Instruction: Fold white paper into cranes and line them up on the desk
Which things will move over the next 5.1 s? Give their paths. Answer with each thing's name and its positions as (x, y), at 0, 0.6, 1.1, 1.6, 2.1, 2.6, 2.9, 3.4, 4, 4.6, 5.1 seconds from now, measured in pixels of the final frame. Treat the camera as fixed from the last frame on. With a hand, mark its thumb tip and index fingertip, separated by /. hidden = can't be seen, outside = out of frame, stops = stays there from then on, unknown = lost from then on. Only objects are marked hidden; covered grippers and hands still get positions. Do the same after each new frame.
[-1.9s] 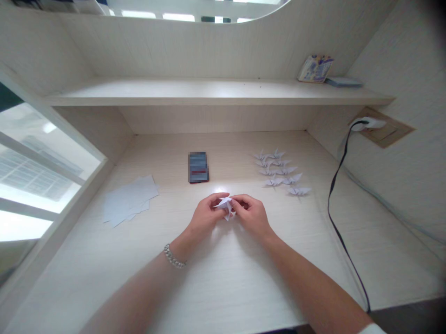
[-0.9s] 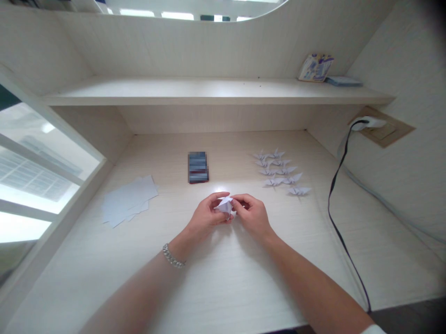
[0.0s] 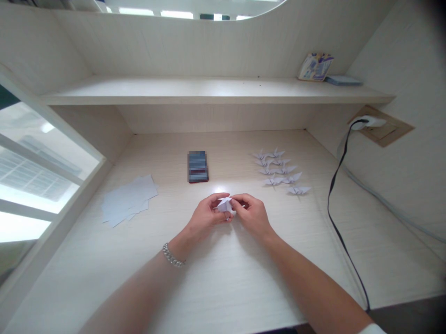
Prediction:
partly folded white paper: (226, 205) (226, 205) (226, 206) (226, 205) (223, 208) (223, 208) (223, 209) (225, 212) (228, 217) (224, 212) (224, 208)
left hand: (232, 214)/(230, 197) (234, 215)/(230, 197) (234, 223)/(230, 196) (234, 216)/(230, 196) (229, 205)/(230, 200) (228, 209)/(232, 203) (229, 209)/(232, 205) (232, 211)/(233, 218) (235, 219)/(233, 227) (230, 207)/(233, 207) (229, 210)/(231, 198)

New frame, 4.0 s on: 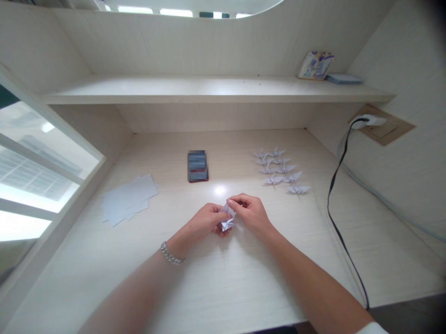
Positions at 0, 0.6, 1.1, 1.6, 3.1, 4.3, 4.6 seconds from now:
partly folded white paper: (228, 216) (224, 211) (224, 207) (224, 207) (225, 207) stops
left hand: (234, 218)/(233, 226) (230, 206)/(232, 206) (229, 209)/(231, 197) (229, 209)/(230, 195) (227, 209)/(227, 202) (229, 207)/(228, 204) (229, 205)/(230, 204)

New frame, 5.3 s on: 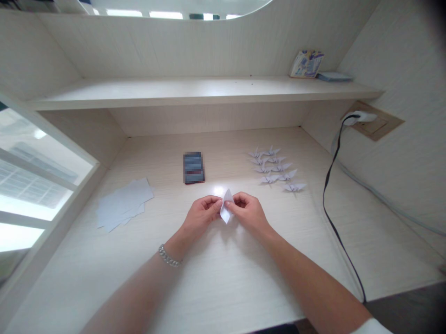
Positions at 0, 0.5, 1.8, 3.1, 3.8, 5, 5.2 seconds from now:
partly folded white paper: (226, 206) (224, 207) (225, 203) (223, 209) (226, 219) (227, 217) (226, 221)
left hand: (223, 203)/(225, 204) (223, 204)/(225, 203) (222, 202)/(226, 202) (225, 207)/(225, 210) (228, 212)/(228, 216) stops

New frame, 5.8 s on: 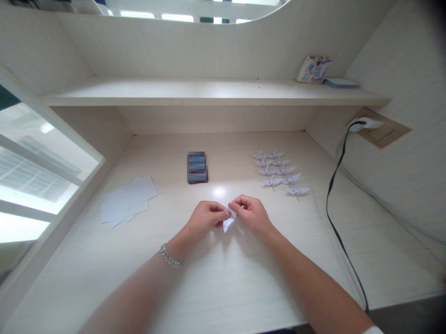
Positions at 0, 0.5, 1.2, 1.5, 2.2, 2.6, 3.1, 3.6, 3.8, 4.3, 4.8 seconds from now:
partly folded white paper: (229, 219) (228, 206) (228, 206) (229, 204) (230, 202) (232, 202) (233, 200) stops
left hand: (230, 213)/(229, 218) (227, 204)/(229, 205) (227, 205)/(228, 203) (230, 207)/(228, 199) (231, 208)/(227, 197) (232, 208)/(228, 197) (231, 208)/(227, 195) (232, 208)/(226, 194) (233, 209)/(225, 194) (234, 209)/(234, 215) (236, 217)/(235, 216)
right hand: (230, 205)/(231, 209) (229, 206)/(228, 205) (229, 205)/(229, 206) (232, 202)/(230, 203) (233, 200)/(232, 201) (234, 198)/(234, 199) (236, 197)/(236, 198) stops

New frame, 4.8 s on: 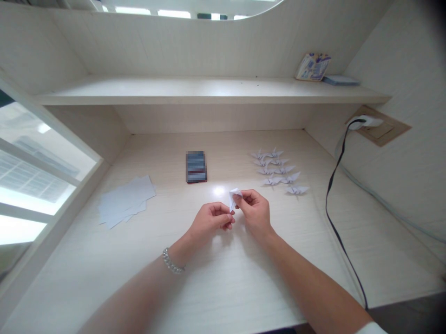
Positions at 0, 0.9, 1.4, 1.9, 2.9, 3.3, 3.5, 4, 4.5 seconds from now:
partly folded white paper: (233, 198) (230, 201) (233, 199) (229, 201) (229, 202) (233, 200) (231, 201) (228, 202) (228, 206)
left hand: (235, 217)/(234, 216) (233, 211)/(231, 216) (232, 211)/(231, 217) (232, 208)/(229, 214) (231, 211)/(228, 216) (230, 218)/(229, 219) (229, 210)/(231, 217) (229, 212)/(229, 219) (228, 216)/(231, 220)
right hand: (237, 195)/(237, 196) (232, 199)/(233, 200) (235, 197)/(235, 197) (231, 200)/(232, 201) (231, 200)/(232, 200) (234, 198)/(235, 198) (233, 199)/(234, 200) (233, 204)/(229, 198) (232, 204)/(230, 200)

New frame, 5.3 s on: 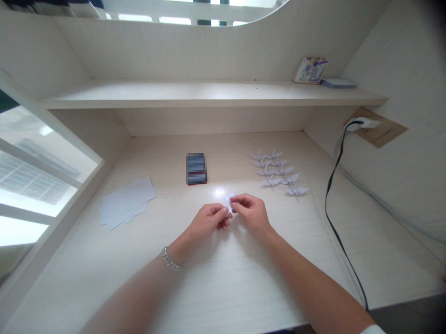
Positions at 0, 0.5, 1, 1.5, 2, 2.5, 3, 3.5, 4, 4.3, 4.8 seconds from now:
left hand: (230, 210)/(231, 219) (229, 208)/(229, 218) (224, 203)/(225, 207) (226, 207)/(227, 208) (226, 208)/(227, 210) (225, 209)/(227, 212) (225, 207)/(226, 209) (224, 206)/(224, 211) (226, 207)/(224, 213) (223, 204)/(221, 210) (218, 200)/(220, 206)
right hand: (233, 204)/(230, 201) (233, 202)/(233, 200) (229, 206)/(232, 199) (229, 203)/(228, 206) (231, 205)/(228, 208) (230, 207)/(227, 211) (230, 206)/(228, 210) (232, 203)/(230, 208) (227, 209)/(229, 201) stops

